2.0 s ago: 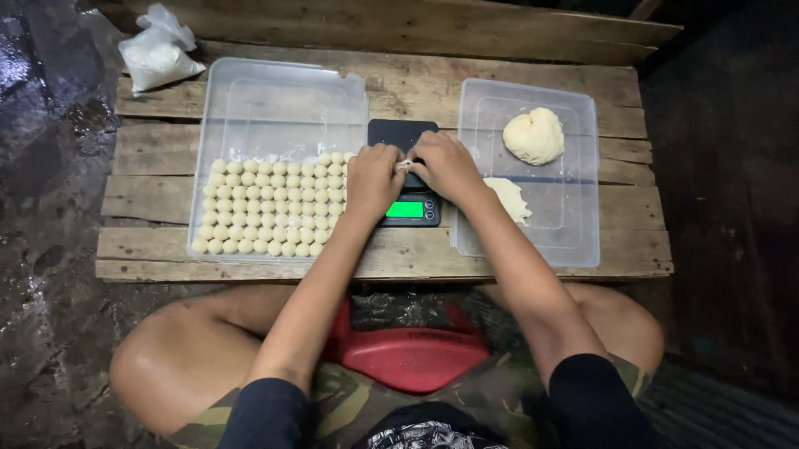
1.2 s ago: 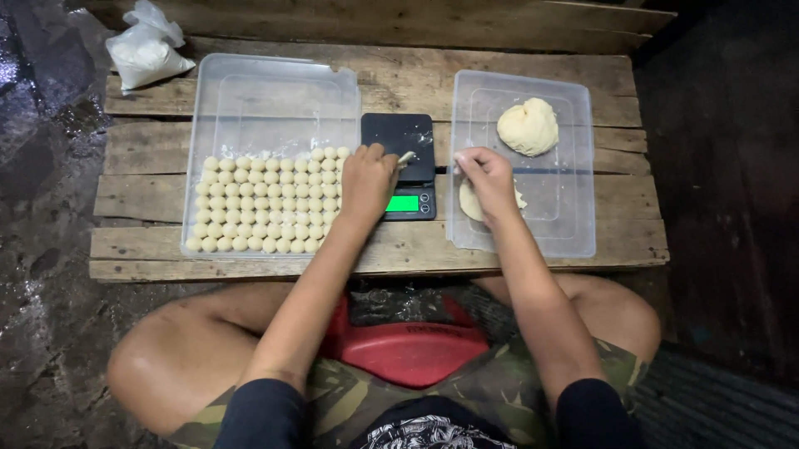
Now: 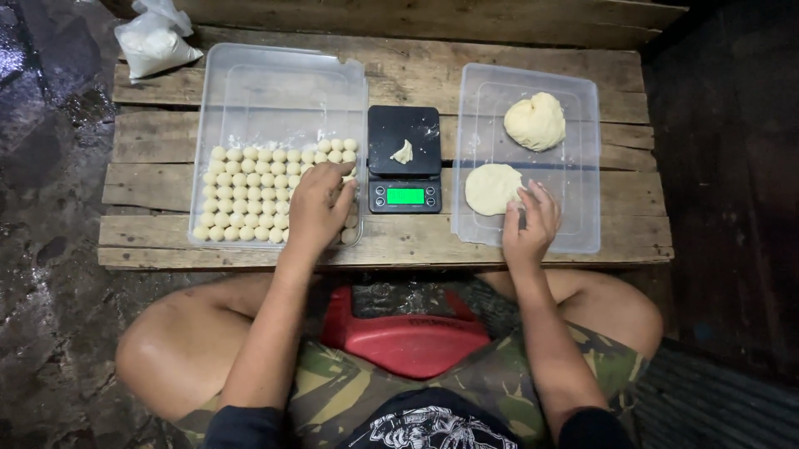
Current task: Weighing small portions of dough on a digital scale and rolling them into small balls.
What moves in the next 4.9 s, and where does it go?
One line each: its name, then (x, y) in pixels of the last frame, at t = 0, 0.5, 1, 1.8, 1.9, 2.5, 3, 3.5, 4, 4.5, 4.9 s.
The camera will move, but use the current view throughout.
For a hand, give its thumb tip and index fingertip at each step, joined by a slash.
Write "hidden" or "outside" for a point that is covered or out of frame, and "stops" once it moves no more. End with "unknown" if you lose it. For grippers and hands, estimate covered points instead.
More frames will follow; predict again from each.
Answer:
small dough portion: (403, 153) (406, 148) (410, 148) (404, 157) (404, 157) (404, 157) (404, 156) (368, 155) (354, 227) (426, 314) (426, 316)
left hand: (354, 184)/(355, 166) (399, 151)/(396, 140) (410, 150)/(407, 152) (378, 187)/(391, 160) (366, 186)/(376, 160) (359, 181)/(361, 160) (404, 163)/(397, 152) (363, 149)/(372, 135) (354, 213)/(350, 186) (417, 276)/(444, 262) (456, 297)/(469, 257)
right hand: (509, 198)/(517, 189) (431, 144)/(410, 126) (418, 151)/(423, 151) (532, 184)/(534, 186) (546, 188)/(544, 194) (529, 207)/(537, 199) (531, 203)/(538, 196) (477, 219)/(482, 224) (459, 233)/(467, 240) (433, 333)/(450, 268) (473, 373)/(480, 269)

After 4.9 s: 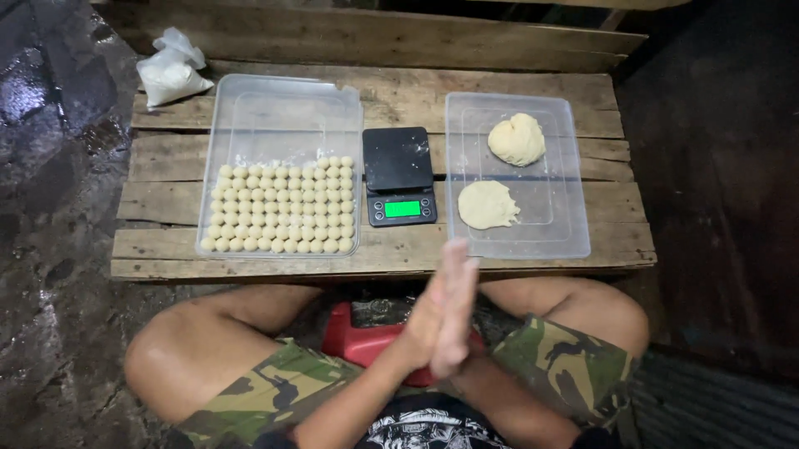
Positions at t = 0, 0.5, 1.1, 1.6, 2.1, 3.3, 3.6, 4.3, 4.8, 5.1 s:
small dough portion: (422, 312) (422, 313) (421, 315) hidden hidden hidden hidden (376, 280) (292, 144) (298, 152)
left hand: (450, 294)/(462, 260) (432, 286)/(444, 247) (413, 272)/(419, 227) (421, 286)/(430, 258) (399, 339)/(406, 279) (420, 288)/(420, 248) (418, 286)/(421, 250) (372, 282)/(382, 262) (298, 149)/(293, 143) (304, 154)/(303, 157)
right hand: (464, 352)/(468, 261) (433, 344)/(454, 261) (415, 314)/(433, 252) (424, 302)/(432, 244) (427, 294)/(440, 240) (405, 324)/(414, 270) (407, 323)/(417, 270) (444, 309)/(464, 252) (434, 281)/(448, 241) (433, 281)/(444, 242)

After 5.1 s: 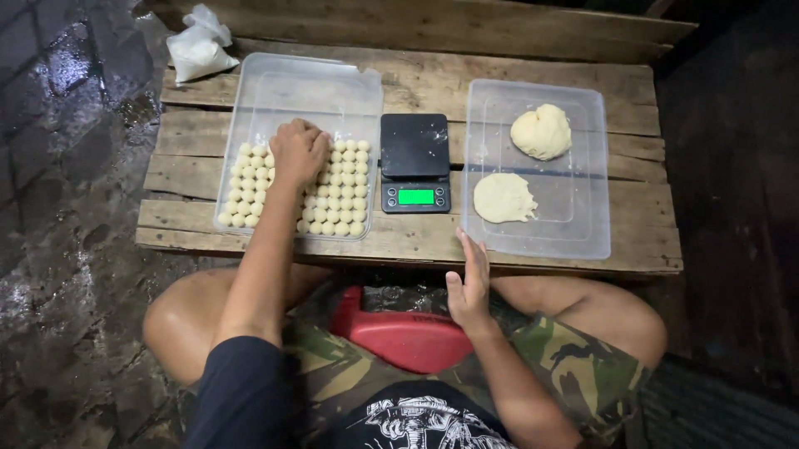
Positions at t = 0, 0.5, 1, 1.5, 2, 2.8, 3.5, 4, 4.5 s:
small dough portion: (320, 134) (328, 151) stops
small dough portion: hidden hidden hidden hidden hidden hidden hidden (525, 181) (593, 152)
left hand: (326, 137)/(325, 139) (427, 231)/(420, 220) (497, 259)/(485, 249) (491, 255)/(481, 248) (491, 254)/(480, 247) (496, 254)/(481, 248) (519, 228)/(511, 186) (526, 229)/(510, 182) (524, 225)/(511, 182)
right hand: (447, 273)/(461, 233) (506, 237)/(529, 213) (487, 199)/(503, 170) (544, 176)/(533, 153) (578, 161)/(554, 183) (512, 193)/(517, 181) (519, 183)/(525, 172) (518, 184)/(520, 178) (595, 158)/(598, 151)

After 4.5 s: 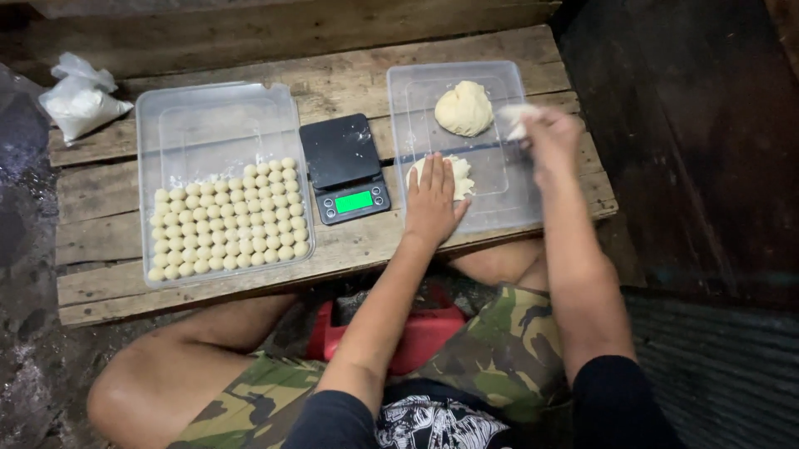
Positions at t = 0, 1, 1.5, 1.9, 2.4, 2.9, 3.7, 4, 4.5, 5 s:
small dough portion: (516, 118) (436, 190) (413, 173) (342, 162) (352, 164) stops
thin dough scrap: hidden hidden (348, 221) (333, 233) (335, 234) (398, 273) (388, 262) (379, 259) (371, 255) (372, 254)
left hand: (468, 203)/(446, 163) (440, 202)/(431, 185) (349, 225)/(352, 225) (335, 238)/(338, 235) (342, 237)/(344, 235) (401, 273)/(391, 242) (390, 265)/(392, 261) (384, 261)/(385, 256) (374, 256)/(376, 250) (376, 257)/(377, 251)
right hand: (518, 123)/(520, 116) (444, 204)/(440, 192) (418, 180)/(413, 171) (339, 169)/(341, 166) (363, 161)/(362, 159) (406, 271)/(398, 265) (394, 267)/(390, 252) (394, 263)/(392, 262) (358, 161)/(358, 160) (364, 153)/(369, 155)

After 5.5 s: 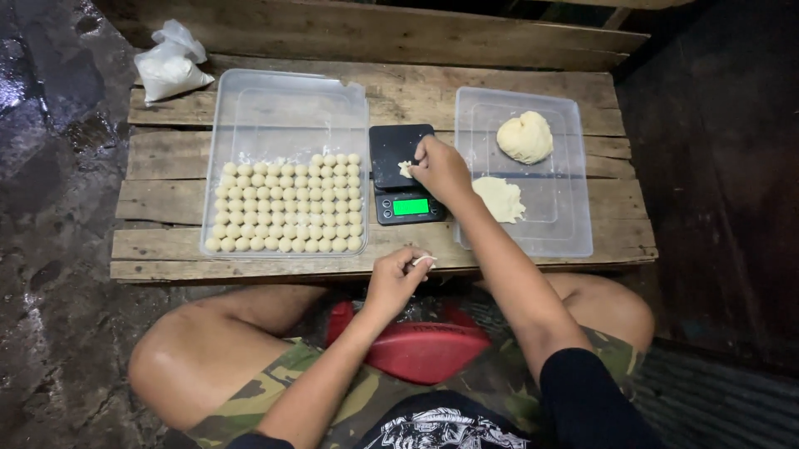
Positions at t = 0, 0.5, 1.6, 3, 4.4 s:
thin dough scrap: (423, 259) (432, 261) (437, 270) (424, 260) (467, 262)
left hand: (428, 264)/(430, 260) (441, 264)/(427, 239) (439, 275)/(434, 261) (425, 262)/(425, 257) (447, 305)/(444, 268)
right hand: (413, 171)/(421, 162) (445, 245)/(429, 245) (442, 276)/(443, 268) (498, 226)/(494, 227) (474, 258)/(472, 254)

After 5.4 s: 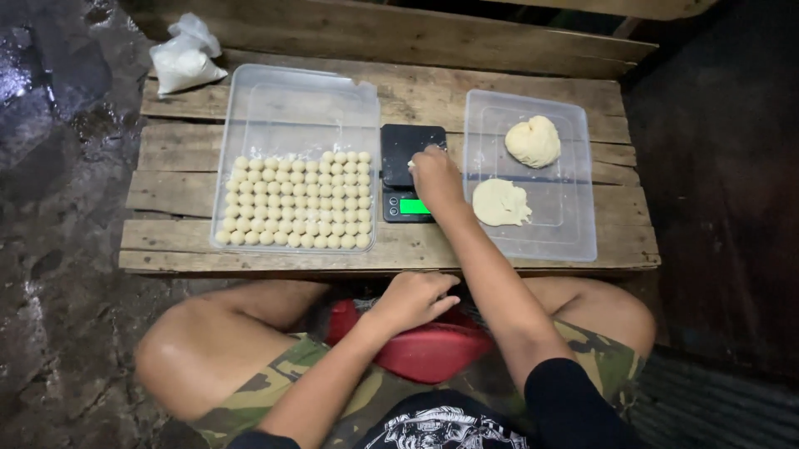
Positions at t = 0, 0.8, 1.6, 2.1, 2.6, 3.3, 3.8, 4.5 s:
small dough portion: (413, 165) (466, 313) hidden hidden hidden hidden (454, 330) hidden
left hand: (452, 299)/(455, 284) (442, 266)/(461, 253) (433, 418)/(450, 309) (394, 316)/(441, 255) (433, 335)/(453, 287) (431, 292)/(437, 264) (438, 309)/(438, 275) (402, 307)/(420, 274)
right hand: (412, 171)/(416, 166) (458, 323)/(479, 250) (448, 408)/(451, 290) (445, 438)/(456, 330) (456, 375)/(471, 292) (430, 326)/(451, 288) (447, 310)/(458, 282) (399, 330)/(400, 292)

